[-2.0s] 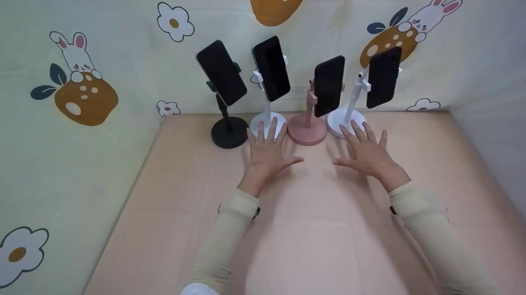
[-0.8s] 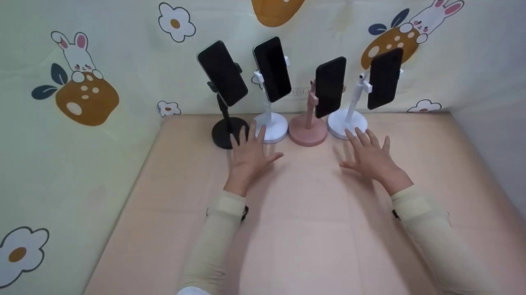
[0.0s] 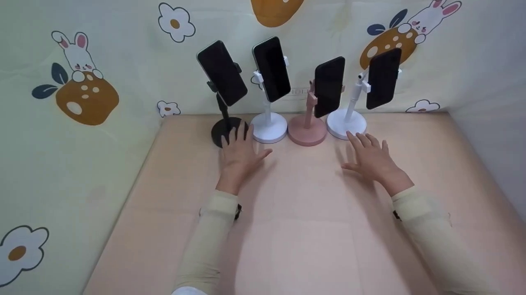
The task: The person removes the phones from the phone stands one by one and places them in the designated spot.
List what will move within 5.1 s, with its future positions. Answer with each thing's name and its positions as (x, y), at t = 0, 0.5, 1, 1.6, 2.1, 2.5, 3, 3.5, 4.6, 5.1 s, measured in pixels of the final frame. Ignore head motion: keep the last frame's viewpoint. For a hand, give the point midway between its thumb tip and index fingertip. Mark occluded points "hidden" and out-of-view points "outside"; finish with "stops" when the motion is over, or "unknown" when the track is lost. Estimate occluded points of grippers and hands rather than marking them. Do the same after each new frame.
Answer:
left hand: (258, 139) (249, 133) (236, 127) (225, 126) (225, 130) (222, 126) (218, 120) (221, 120) (225, 114) (226, 118)
right hand: (342, 151) (344, 154) (345, 159) stops

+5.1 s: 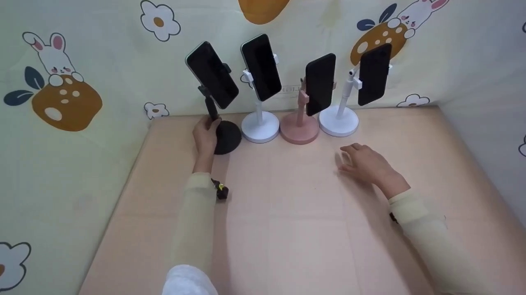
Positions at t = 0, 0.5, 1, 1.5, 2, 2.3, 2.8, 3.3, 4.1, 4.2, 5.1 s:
black phone stand: (217, 124) (219, 126) (224, 131) (234, 137) (242, 140) (245, 142) (248, 142) stops
green-edged smartphone: (212, 75) (215, 74) (214, 73) (234, 84) (242, 86) (247, 88) (253, 89) (259, 92) stops
left hand: (216, 119) (218, 121) (224, 127) (234, 136) (241, 139) (244, 140) (247, 141) (249, 142) (249, 144) (248, 143) (240, 138)

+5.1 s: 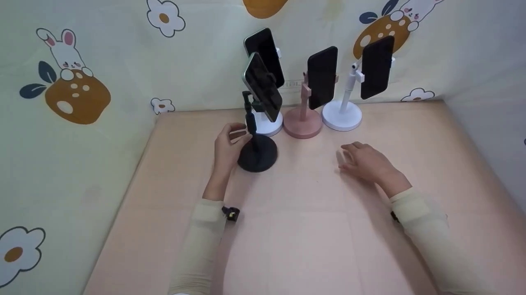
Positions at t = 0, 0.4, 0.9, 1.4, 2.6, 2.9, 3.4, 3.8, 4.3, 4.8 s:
left hand: (243, 131) (242, 131) (246, 126) (250, 121) (252, 111) (252, 110) stops
right hand: (339, 159) (336, 158) (332, 157) (329, 157) (316, 150) (312, 148) (305, 140) (297, 130) (286, 120) (274, 108)

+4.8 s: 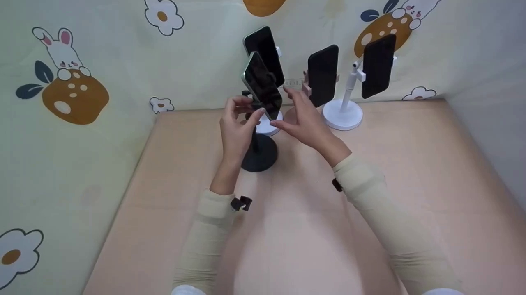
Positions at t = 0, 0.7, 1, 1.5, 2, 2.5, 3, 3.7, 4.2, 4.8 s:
green-edged smartphone: (262, 86) (262, 86) (263, 85) (262, 85) (263, 85) (263, 84) (266, 86) (265, 89) (267, 91) (277, 91)

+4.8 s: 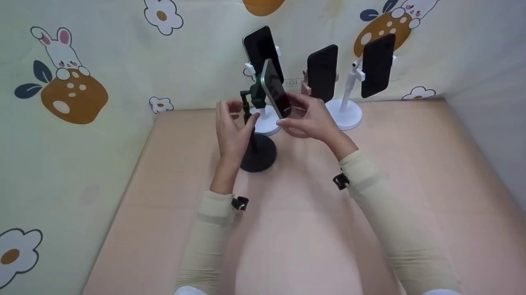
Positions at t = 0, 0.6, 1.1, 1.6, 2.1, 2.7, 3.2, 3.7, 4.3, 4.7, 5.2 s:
green-edged smartphone: (276, 90) (279, 91) (280, 91) (284, 93) (291, 93) (302, 96) (315, 98) (328, 99) (338, 101) (346, 101) (353, 101)
left hand: (246, 110) (248, 124) stops
right hand: (277, 110) (280, 111) (281, 111) (286, 111) (293, 111) (302, 114) (314, 116) (326, 117) (336, 118) (343, 119) (350, 119)

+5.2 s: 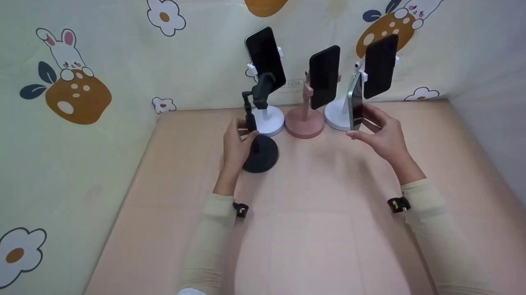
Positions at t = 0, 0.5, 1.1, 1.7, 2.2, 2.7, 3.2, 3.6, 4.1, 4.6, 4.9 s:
green-edged smartphone: (355, 102) (366, 103) (380, 103) (392, 102) (402, 100) (410, 100) (412, 102) (410, 105) (404, 109) (399, 113) (395, 115)
right hand: (352, 120) (359, 120) (371, 120) (383, 119) (392, 118) (398, 117) (403, 118) (403, 120) (402, 125) (397, 131) (395, 135)

